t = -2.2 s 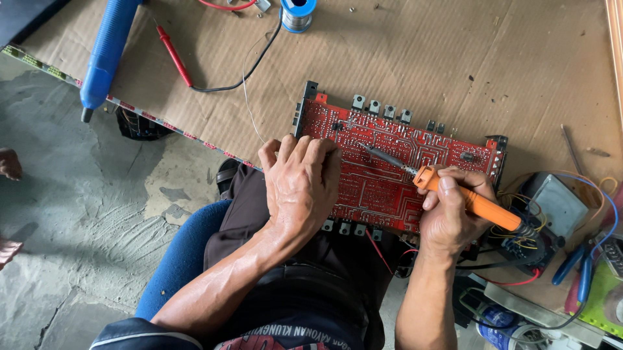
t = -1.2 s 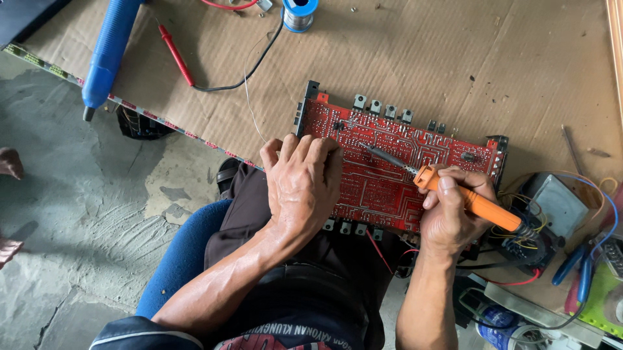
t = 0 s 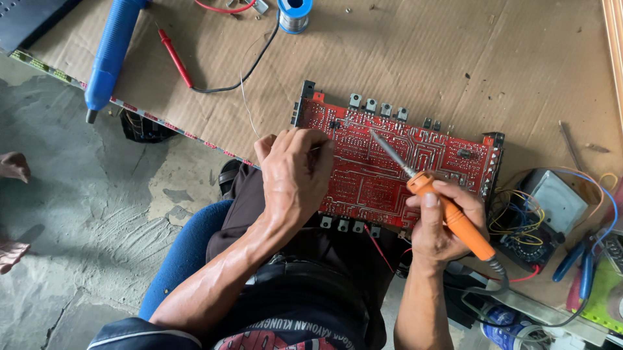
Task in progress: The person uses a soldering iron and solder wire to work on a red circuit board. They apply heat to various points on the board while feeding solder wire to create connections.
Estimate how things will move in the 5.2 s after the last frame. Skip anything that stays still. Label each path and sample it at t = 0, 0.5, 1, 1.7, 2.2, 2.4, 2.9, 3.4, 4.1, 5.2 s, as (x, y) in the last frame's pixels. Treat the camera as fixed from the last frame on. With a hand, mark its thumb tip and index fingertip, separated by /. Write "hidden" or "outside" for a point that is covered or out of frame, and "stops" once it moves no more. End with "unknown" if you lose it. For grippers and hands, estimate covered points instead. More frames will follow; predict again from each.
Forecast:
orange soldering iron: (434, 197) (439, 208) (436, 214) (429, 212) (427, 213) (427, 212) (450, 193) (471, 181) (455, 183) (452, 183)
strand of solder wire: (249, 114) (262, 121) (265, 116) (264, 117) stops
left hand: (331, 144)/(327, 142) (347, 170)/(343, 166) (351, 156)/(348, 158) stops
right hand: (431, 199)/(442, 187) (435, 210)/(448, 201) (433, 212)/(442, 204) (425, 214)/(434, 203) (429, 214)/(435, 205) (431, 214)/(437, 206) (440, 192)/(458, 180) (476, 174)/(475, 175) (457, 176)/(457, 171) (452, 174)/(453, 171)

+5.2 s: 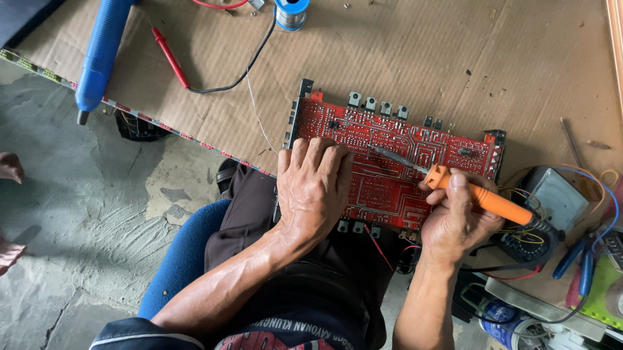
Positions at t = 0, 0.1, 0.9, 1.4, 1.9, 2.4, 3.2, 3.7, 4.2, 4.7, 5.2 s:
orange soldering iron: (454, 184) (453, 184) (454, 186) (453, 186) (457, 188) (454, 186) (454, 183) (454, 183) (454, 185) (421, 203) (487, 204)
strand of solder wire: (257, 117) (257, 117) (257, 117) (258, 117) (257, 117) (258, 117) (259, 116) (259, 116) (259, 116) (273, 120) (223, 122)
left hand: (349, 155)/(346, 156) (350, 156)/(346, 156) (349, 154)/(345, 155) (350, 156)/(347, 156) (349, 154)/(344, 153) (351, 152)/(347, 152) (352, 153)/(348, 155) (352, 152)/(348, 153) (353, 153)/(348, 152) (370, 195)/(363, 192) (292, 158)/(288, 156)
right hand: (454, 175)/(455, 172) (454, 176)/(456, 171) (456, 178)/(458, 174) (454, 180)/(455, 175) (461, 180)/(461, 175) (454, 179)/(456, 173) (454, 176)/(455, 168) (453, 176)/(454, 169) (453, 178)/(455, 171) (400, 203)/(414, 195) (463, 204)/(478, 193)

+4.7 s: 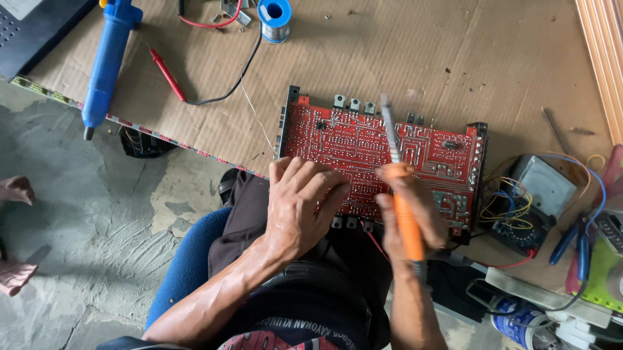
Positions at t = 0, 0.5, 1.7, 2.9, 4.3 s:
orange soldering iron: (400, 190) (461, 186) (511, 159) (507, 154) (507, 156)
strand of solder wire: (258, 122) (213, 126) (211, 121) (223, 90) (224, 68)
left hand: (352, 185)/(345, 183) (279, 156)/(275, 154) (271, 167)/(269, 164) (354, 134)/(330, 107) (349, 131)/(325, 108)
right hand: (381, 192)/(392, 182) (439, 188)/(452, 177) (480, 165)/(508, 148) (476, 160)/(504, 143) (477, 162)/(505, 144)

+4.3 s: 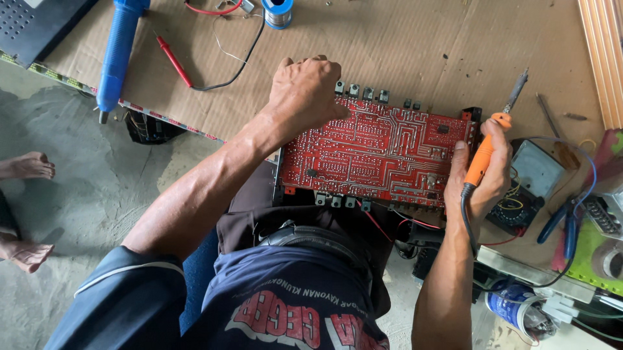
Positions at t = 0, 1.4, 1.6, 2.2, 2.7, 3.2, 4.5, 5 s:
orange soldering iron: (492, 137) (494, 137) (494, 137) (487, 135) (477, 142) (423, 164) (465, 162) (478, 150)
red circuit board: (378, 150) (380, 149) (379, 147) (374, 147) (359, 145) (357, 144) (446, 156) (460, 148)
strand of solder wire: (229, 54) (238, 82) (215, 86) (209, 101) (199, 93) (229, 97) (356, 86) (377, 70)
left hand: (347, 115)/(324, 93) (344, 144)/(338, 131) (304, 109)/(311, 91) (283, 140)/(276, 120) (272, 129)/(266, 110) (303, 149)/(299, 150) (395, 154)/(398, 144) (404, 136)/(403, 134)
right hand: (465, 144)/(490, 126) (468, 143)/(492, 127) (468, 142)/(492, 126) (457, 146)/(485, 124) (450, 149)/(476, 129) (397, 165)/(406, 157) (447, 157)/(456, 156) (459, 145)/(470, 145)

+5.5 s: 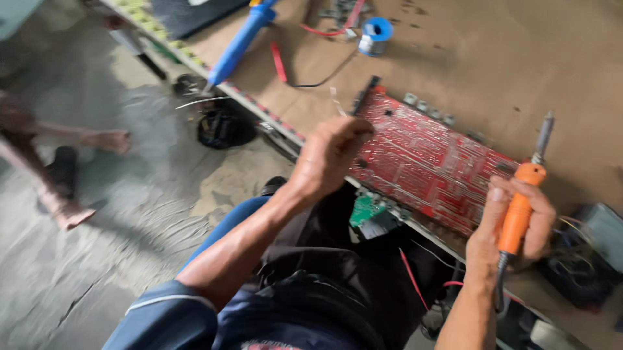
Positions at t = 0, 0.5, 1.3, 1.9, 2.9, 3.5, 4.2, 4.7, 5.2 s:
orange soldering iron: (524, 192) (495, 184) (485, 217) (475, 222) (481, 226) (568, 231) (603, 227) (586, 290) (554, 283)
red circuit board: (433, 165) (383, 163) (370, 177) (374, 178) (383, 183) (380, 190) stops
strand of solder wire: (338, 104) (257, 117) (253, 105) hidden hidden hidden hidden hidden (452, 166)
blue solder spool: (375, 36) (375, 36) (375, 36) (335, 44) (413, 111) (529, 83) outside hidden hidden
left hand: (367, 135)/(371, 133) (280, 148)/(283, 141) (268, 130)/(273, 119) (328, 60)/(325, 68) (342, 46)/(335, 46) (514, 79)/(497, 79) outside unknown
right hand: (506, 190)/(516, 189) (464, 189)/(487, 175) (458, 217)/(480, 209) (448, 223)/(469, 212) (454, 227)/(474, 216) (535, 231)/(561, 218) (556, 185)/(615, 191) (548, 273)/(580, 288) (528, 270)/(542, 278)

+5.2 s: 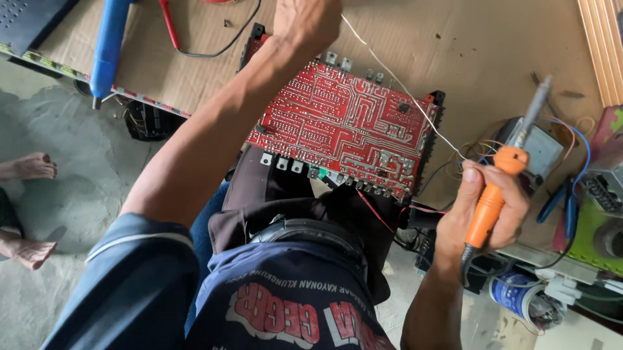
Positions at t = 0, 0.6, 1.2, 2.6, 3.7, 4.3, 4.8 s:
orange soldering iron: (502, 178) (462, 160) (446, 156) (385, 170) (415, 211) (406, 211) (404, 209)
red circuit board: (336, 122) (336, 122) (331, 109) (326, 100) stops
strand of solder wire: (401, 85) (410, 154) hidden (301, 106) (294, 101) stops
left hand: (321, 21)/(328, 25) (398, 161)/(403, 138) (274, 134)/(265, 129) (344, 177)/(343, 173) (341, 152)/(337, 156) stops
right hand: (477, 171)/(491, 175) (431, 161)/(452, 167) (419, 160)/(435, 154) (363, 174)/(374, 174) (416, 213)/(422, 208) (402, 212)/(409, 207) (401, 211)/(407, 206)

